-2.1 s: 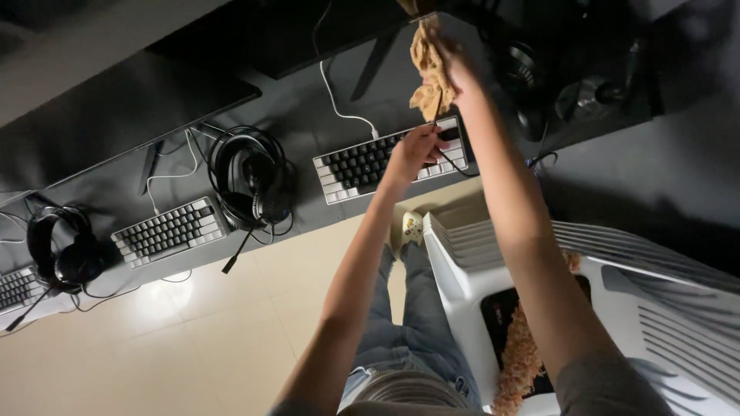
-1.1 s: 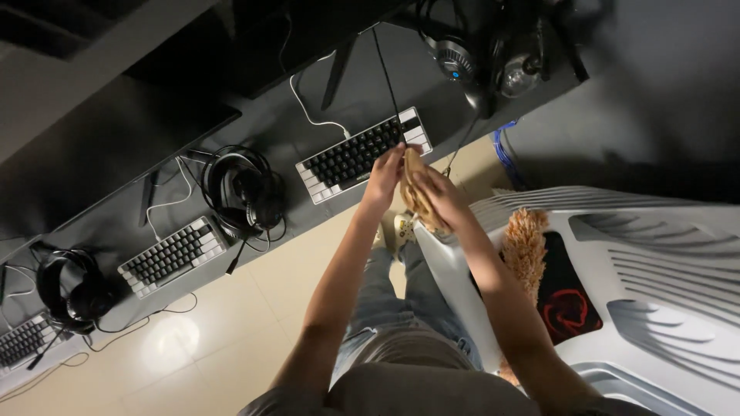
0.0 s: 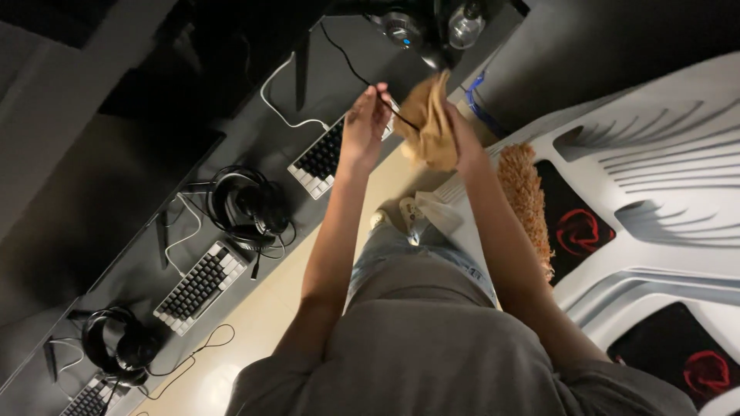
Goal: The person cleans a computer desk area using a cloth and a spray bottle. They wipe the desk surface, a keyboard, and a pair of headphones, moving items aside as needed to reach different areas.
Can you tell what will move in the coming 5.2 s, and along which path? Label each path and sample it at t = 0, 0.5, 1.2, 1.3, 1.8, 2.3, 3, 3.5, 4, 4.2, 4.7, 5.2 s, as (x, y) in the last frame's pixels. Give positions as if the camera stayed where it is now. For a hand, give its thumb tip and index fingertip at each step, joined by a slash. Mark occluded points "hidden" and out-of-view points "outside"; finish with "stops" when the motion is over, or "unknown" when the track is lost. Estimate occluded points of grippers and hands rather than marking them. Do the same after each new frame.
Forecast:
tan cleaning cloth: (428, 124) (433, 104) (414, 151) (418, 153) (424, 155) (428, 144) (422, 152) (435, 144) (461, 140) (425, 154) (437, 122) (461, 104)
black mouse cable: (385, 102) (382, 106) (377, 106) (379, 106) (375, 107) (401, 118) (394, 106) (418, 127) (393, 106) (393, 105) (411, 121) (409, 127)
left hand: (369, 91)/(382, 90) (361, 89)/(372, 88) (357, 86)/(367, 81) (357, 84)/(367, 79) (342, 78)/(351, 73) (410, 121)/(415, 115) (383, 98)/(389, 92) (425, 132)/(416, 123) (381, 108)/(366, 112) (389, 110)/(374, 114) (408, 127)/(394, 130) (388, 138)/(378, 137)
right hand: (438, 103)/(419, 101) (449, 85)/(425, 74) (398, 136)/(398, 142) (402, 138)/(402, 144) (410, 147)/(411, 139) (430, 118)/(420, 120) (410, 140)/(406, 137) (446, 109)/(428, 120) (489, 122)/(457, 115) (458, 137)/(428, 125) (441, 113)/(428, 105) (475, 89)/(464, 84)

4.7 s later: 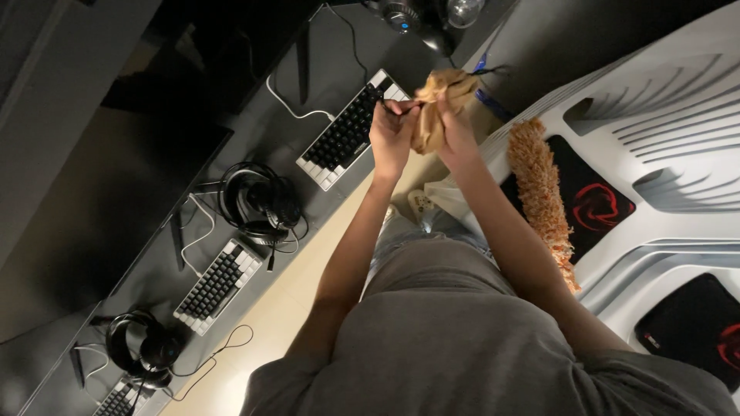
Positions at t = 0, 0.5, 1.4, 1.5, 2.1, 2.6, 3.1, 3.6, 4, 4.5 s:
tan cleaning cloth: (439, 104) (463, 84) (463, 107) (463, 100) (457, 78) (449, 100) (440, 114) (444, 113) (465, 92) (435, 126)
black mouse cable: (414, 105) (412, 111) (433, 123) (436, 122) (444, 120) (429, 131) (422, 114) (421, 127) (438, 131) (419, 125)
left hand: (411, 111)/(397, 114) (391, 125)/(382, 125) (438, 128)/(441, 122) (440, 126)/(443, 124) (444, 131)/(436, 138) (433, 134)/(438, 132) (419, 125)/(416, 112) (424, 137)/(423, 115) (431, 140)/(420, 121) (419, 129)/(427, 131)
right hand: (444, 95)/(430, 88) (476, 68)/(464, 63) (469, 84)/(453, 78) (469, 78)/(453, 71) (470, 51)/(452, 54) (451, 82)/(442, 79) (456, 115)/(439, 107) (448, 103)/(441, 94) (476, 78)/(468, 78) (451, 107)/(429, 107)

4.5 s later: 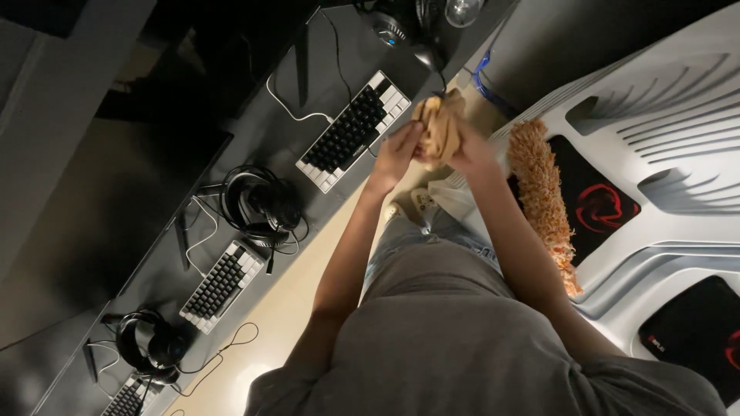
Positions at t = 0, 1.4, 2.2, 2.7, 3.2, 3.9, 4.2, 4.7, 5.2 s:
tan cleaning cloth: (437, 128) (443, 130) (438, 122) (439, 123) (437, 120) (446, 91) (435, 118) (419, 82) (414, 63)
black mouse cable: (421, 127) (426, 116) (432, 124) (422, 116) (428, 131) (437, 136) (431, 125) stops
left hand: (421, 131)/(429, 133) (419, 132)/(422, 130) (427, 137)/(428, 135) (418, 130)/(430, 136) (423, 140)/(431, 154) (427, 149)/(426, 167) (424, 123)/(433, 133) (426, 128)/(426, 141) (425, 138)/(422, 149)
right hand: (453, 108)/(431, 109) (477, 101)/(434, 95) (462, 123)/(440, 105) (464, 127)/(437, 122) (436, 113)/(433, 104) (458, 72)/(450, 69) (443, 89)/(432, 91) (425, 59)/(417, 57) (419, 22)/(411, 27)

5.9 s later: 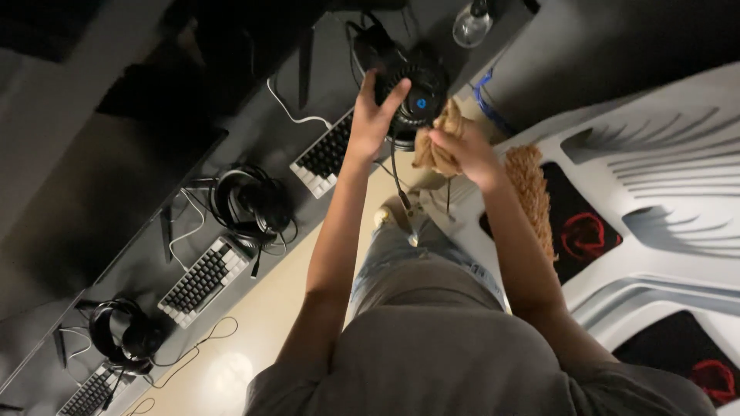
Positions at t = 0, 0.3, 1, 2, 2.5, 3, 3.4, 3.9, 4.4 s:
tan cleaning cloth: (439, 141) (430, 164) (428, 192) (431, 179) (479, 113) (433, 149) (453, 152) (402, 146) (410, 148)
black headset with blue light: (407, 83) (398, 100) (388, 121) (394, 120) (384, 131) (403, 132) (412, 144) (388, 106) (391, 96)
left hand: (401, 85)/(388, 65) (395, 102)/(376, 77) (378, 131)/(357, 106) (382, 128)/(372, 104) (368, 129)/(354, 105) (406, 134)/(406, 114) (393, 125)/(407, 109) (388, 121)/(400, 124) (378, 112)/(397, 107)
right hand: (444, 126)/(430, 122) (446, 154)/(432, 146) (422, 164)/(419, 165) (445, 153)/(434, 151) (496, 130)/(490, 111) (438, 129)/(434, 109) (462, 142)/(442, 118) (402, 152)/(414, 112) (405, 174)/(398, 139)

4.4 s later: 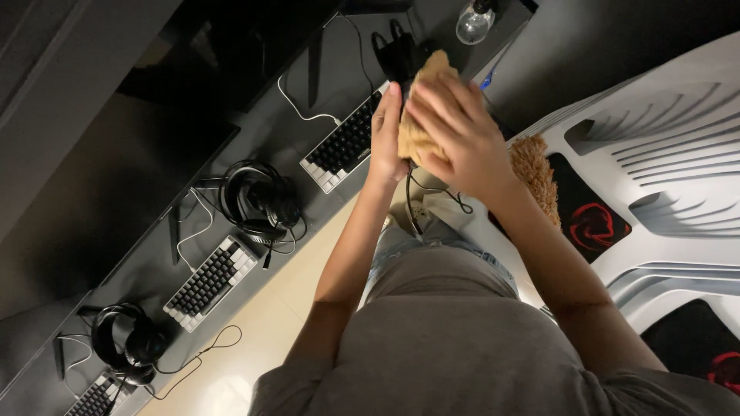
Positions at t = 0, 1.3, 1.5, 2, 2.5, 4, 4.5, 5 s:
tan cleaning cloth: (423, 113) (434, 103) (433, 95) (431, 95) (426, 112) (439, 94) (447, 92) (454, 142)
black headset with blue light: (401, 72) (392, 67) (386, 72) (389, 96) (372, 89) (429, 161) (431, 166) (420, 145)
left hand: (389, 88)/(407, 84) (380, 81)/(432, 84) (379, 84)/(425, 75) (389, 95)/(428, 83) (376, 87)/(426, 82) (404, 120)/(436, 133) (416, 161)/(438, 148) (395, 171)/(420, 154)
right hand: (419, 141)/(412, 104) (413, 150)/(397, 115) (397, 141)/(385, 100) (421, 83)/(427, 68) (412, 150)/(407, 117) (434, 88)/(422, 59) (435, 82)/(423, 65) (465, 89)/(420, 102)

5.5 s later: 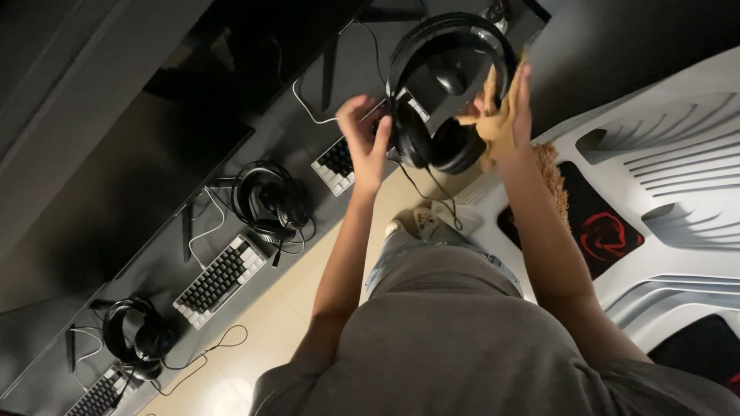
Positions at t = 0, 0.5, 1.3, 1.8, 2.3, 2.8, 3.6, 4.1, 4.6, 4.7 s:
tan cleaning cloth: (497, 119) (449, 97) (421, 172) (486, 113) (412, 113) (410, 115) (424, 128) (449, 116) (448, 125) (440, 130)
black headset with blue light: (445, 98) (394, 107) (380, 104) (380, 113) (362, 91) (369, 103) (375, 87) (403, 113) (418, 135) (413, 135)
left hand: (393, 125)/(382, 106) (423, 124)/(428, 103) (330, 92)/(393, 71) (343, 98)/(399, 83) (357, 99)/(409, 85) (373, 111)/(419, 97) (373, 110)/(430, 100) (412, 126)/(421, 126) (402, 118)/(401, 116) (402, 118)/(400, 118)
right hand: (483, 85)/(483, 77) (457, 70)/(442, 89) (408, 182)/(396, 165) (516, 89)/(480, 74) (390, 157)/(378, 123) (395, 134)/(395, 95) (402, 164)/(400, 133) (446, 105)/(438, 104) (446, 106)/(434, 116) (441, 111)/(431, 126)

